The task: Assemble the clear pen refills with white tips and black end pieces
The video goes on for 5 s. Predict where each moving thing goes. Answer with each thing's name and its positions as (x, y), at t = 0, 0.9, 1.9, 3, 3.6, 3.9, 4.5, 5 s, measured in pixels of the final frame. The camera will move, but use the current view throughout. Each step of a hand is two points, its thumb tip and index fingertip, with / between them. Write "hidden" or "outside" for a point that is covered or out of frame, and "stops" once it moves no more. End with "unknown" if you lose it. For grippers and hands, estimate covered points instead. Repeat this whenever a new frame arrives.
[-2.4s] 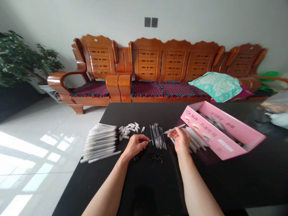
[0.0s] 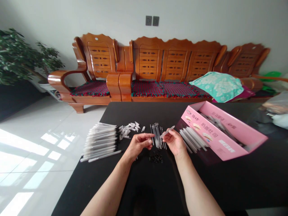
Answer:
left hand: (154, 141)/(154, 137) (157, 142)/(153, 141) (157, 142)/(152, 142) (154, 141)/(151, 143) (155, 140)/(152, 140) stops
right hand: (169, 131)/(168, 131) (164, 132)/(164, 132) stops

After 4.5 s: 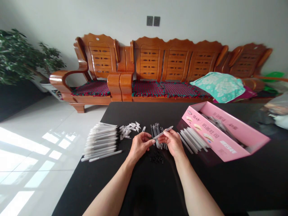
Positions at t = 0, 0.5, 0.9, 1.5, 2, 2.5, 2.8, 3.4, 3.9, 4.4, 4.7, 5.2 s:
translucent white pen barrel: (163, 133) (163, 133) (163, 133) (164, 133) (162, 138) (163, 136) (167, 130) (164, 133) (163, 134) (152, 133) (113, 141) (103, 147)
small black pen tip: (153, 139) (153, 140) (153, 140) (155, 141) (158, 124) (158, 124) (157, 133) hidden hidden hidden hidden hidden
translucent white pen cap: (144, 129) (144, 129) (144, 129) (144, 129) (144, 131) (144, 134) (147, 134) (149, 136) (153, 138) (141, 134) hidden hidden
left hand: (155, 139)/(152, 140) (153, 137)/(153, 141) (153, 137)/(153, 141) (153, 139)/(152, 134) (144, 136)/(146, 136) (146, 133)/(146, 130) (148, 134)/(146, 133) (151, 137)/(149, 137) (155, 139)/(152, 140) (139, 135)/(139, 134) (99, 146)/(98, 144) (88, 154)/(88, 150)
right hand: (164, 132)/(164, 132) (164, 132)/(164, 132) (164, 132)/(164, 132) (164, 132)/(164, 133) (162, 135)/(160, 135) (164, 133)/(161, 128) (166, 132)/(164, 129) (164, 132)/(163, 132) (163, 133)/(161, 134) (166, 130)/(162, 129) (166, 130)/(162, 129) unknown

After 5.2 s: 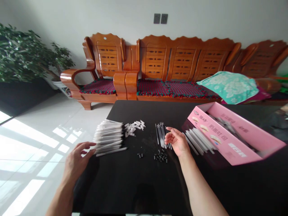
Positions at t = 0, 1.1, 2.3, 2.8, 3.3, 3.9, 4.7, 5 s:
assembled white pen: (112, 152) (104, 156) stops
translucent white pen barrel: hidden hidden (176, 138) (175, 133) (173, 131) (177, 131) (179, 130) (169, 134)
thin pen refill: (157, 134) (157, 134) (157, 134) (157, 134) (155, 131) (153, 129) (163, 138) hidden
left hand: (95, 148)/(95, 145) (126, 150)/(127, 152) (137, 130)/(138, 124) (143, 133)/(146, 130) (155, 141)/(155, 140) (149, 137)/(150, 133) (159, 142)/(158, 140) (163, 142)/(161, 135)

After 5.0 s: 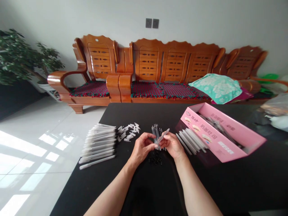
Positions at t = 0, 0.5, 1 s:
translucent white pen barrel: (162, 136) (171, 133) (167, 134)
left hand: (157, 145)/(155, 138) (155, 154)/(159, 154) (155, 143)/(153, 144)
right hand: (165, 136)/(164, 135) (172, 132)/(171, 131) (169, 133)/(168, 131)

